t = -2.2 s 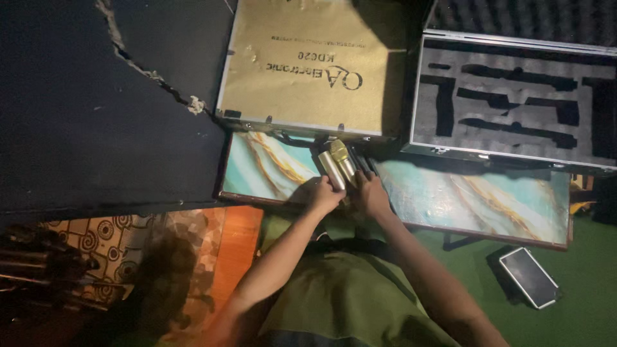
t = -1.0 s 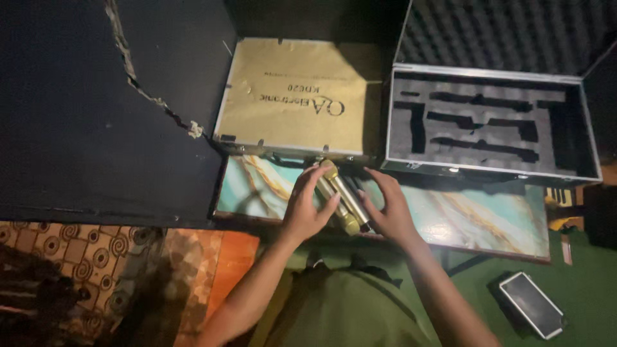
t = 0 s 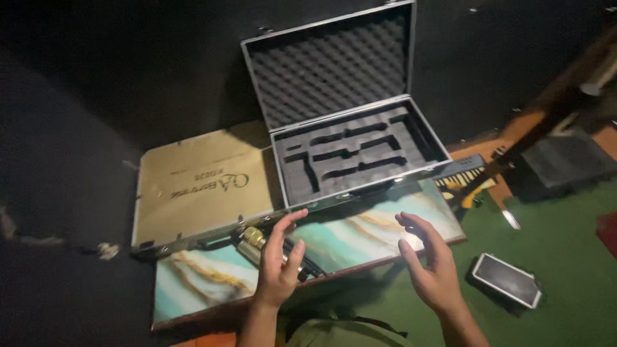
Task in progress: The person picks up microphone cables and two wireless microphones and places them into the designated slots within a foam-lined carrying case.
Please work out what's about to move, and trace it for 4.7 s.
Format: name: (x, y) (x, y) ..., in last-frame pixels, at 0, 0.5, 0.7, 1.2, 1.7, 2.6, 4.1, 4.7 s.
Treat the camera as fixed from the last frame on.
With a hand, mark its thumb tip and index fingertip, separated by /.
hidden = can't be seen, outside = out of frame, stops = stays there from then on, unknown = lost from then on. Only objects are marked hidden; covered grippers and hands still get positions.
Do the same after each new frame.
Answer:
left hand: (302, 243)/(301, 215) (343, 215)/(351, 195) (370, 218)/(381, 201) (517, 322)/(536, 307) outside outside outside outside
right hand: (401, 245)/(405, 216) (449, 275)/(469, 251) (466, 303)/(492, 283) outside outside outside unknown

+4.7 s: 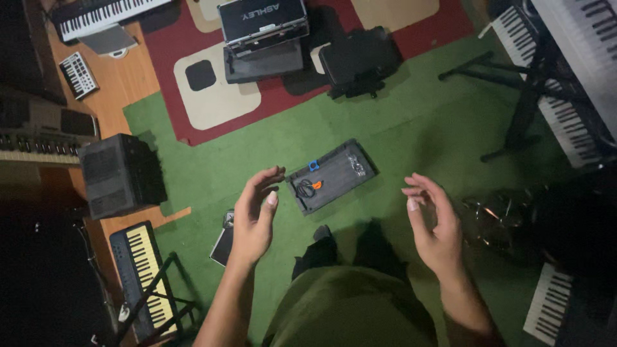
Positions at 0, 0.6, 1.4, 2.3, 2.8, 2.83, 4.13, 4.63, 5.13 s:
coiled black cable: (305, 189) (305, 189) (305, 189) (306, 184) (304, 184) (304, 184) (333, 181) (316, 195) (297, 211)
cable in clear plastic bag: (357, 166) (357, 166) (357, 166) (354, 158) (354, 161) (353, 161) (361, 154) (335, 174) (302, 199)
left hand: (276, 194)/(275, 171) (310, 167)/(300, 150) (303, 187)/(300, 184) (313, 182)/(300, 180) (312, 181)/(301, 181) (311, 181)/(301, 180) (324, 170)/(310, 163) unknown
right hand: (411, 202)/(416, 177) (398, 146)/(394, 125) (351, 174)/(352, 165) (352, 166)/(353, 152) (355, 169)/(352, 157) (355, 169)/(353, 158) (362, 168)/(362, 151) unknown

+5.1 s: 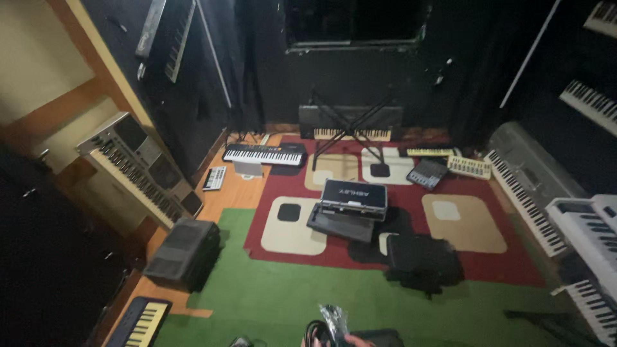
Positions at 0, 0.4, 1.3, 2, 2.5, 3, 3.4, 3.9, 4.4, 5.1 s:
coiled black cable: (322, 341) (304, 343) outside outside outside outside outside hidden hidden outside
cable in clear plastic bag: (335, 324) (320, 329) outside outside outside outside outside hidden hidden outside
right hand: (333, 342)/(339, 315) outside/(324, 319) outside outside outside outside outside unknown

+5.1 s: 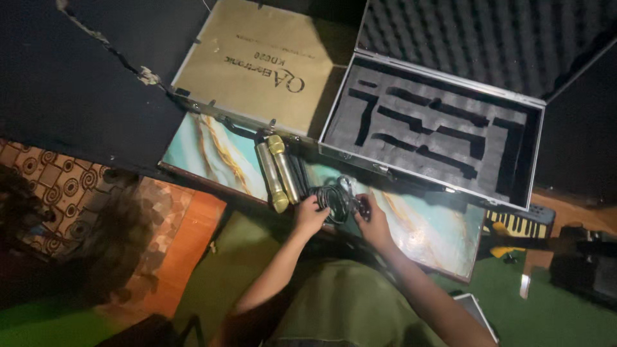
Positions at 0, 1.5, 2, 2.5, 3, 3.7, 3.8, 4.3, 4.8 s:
coiled black cable: (333, 201) (349, 213) (349, 213) (349, 213) hidden hidden hidden hidden hidden
cable in clear plastic bag: (355, 198) (369, 221) (369, 221) (369, 221) hidden hidden hidden hidden hidden
left hand: (330, 209)/(324, 202) (356, 162)/(354, 124) (372, 168)/(384, 126) (376, 176)/(404, 150) (475, 321)/(507, 303) outside outside outside outside
right hand: (355, 214)/(360, 197) (446, 174)/(458, 143) (485, 199)/(504, 169) (476, 266)/(506, 246) outside outside outside outside outside

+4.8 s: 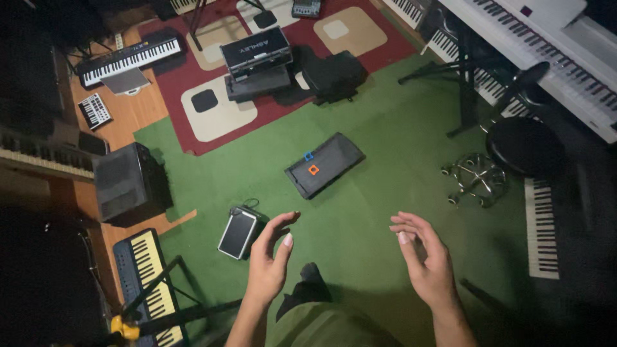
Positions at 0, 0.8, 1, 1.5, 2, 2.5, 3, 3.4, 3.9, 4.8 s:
left hand: (290, 238)/(292, 215) (256, 152)/(258, 138) (261, 130)/(261, 118) (274, 67)/(271, 57) (271, 35)/(273, 28) (250, 26)/(256, 19) (264, 27)/(269, 18) (289, 73)/(292, 68) (295, 114)/(296, 112) (304, 158)/(305, 154)
right hand: (401, 235)/(401, 214) (347, 148)/(346, 138) (345, 120)/(343, 111) (348, 56)/(345, 48) (340, 44)/(341, 39) (310, 51)/(316, 48) (318, 51)/(326, 51) (328, 93)/(333, 92) (321, 132)/(324, 130) (315, 176)/(319, 180)

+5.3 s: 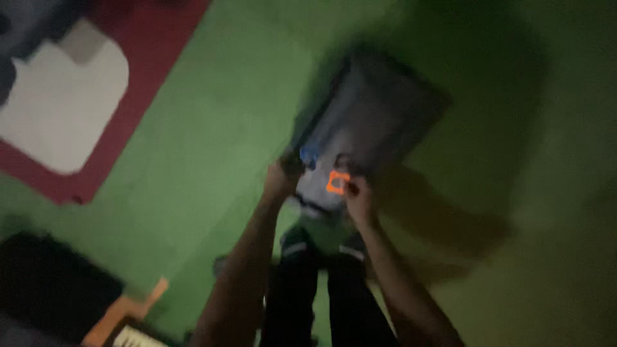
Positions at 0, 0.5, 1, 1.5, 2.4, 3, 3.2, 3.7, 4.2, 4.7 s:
blue microphone anti-roll ring: (308, 154) (304, 317) hidden hidden hidden hidden hidden hidden hidden hidden
orange microphone anti-roll ring: (338, 182) (441, 342) hidden hidden hidden hidden hidden hidden hidden hidden
left hand: (302, 166)/(300, 157) outside/(277, 285) unknown
right hand: (342, 182)/(347, 182) outside/(455, 304) unknown

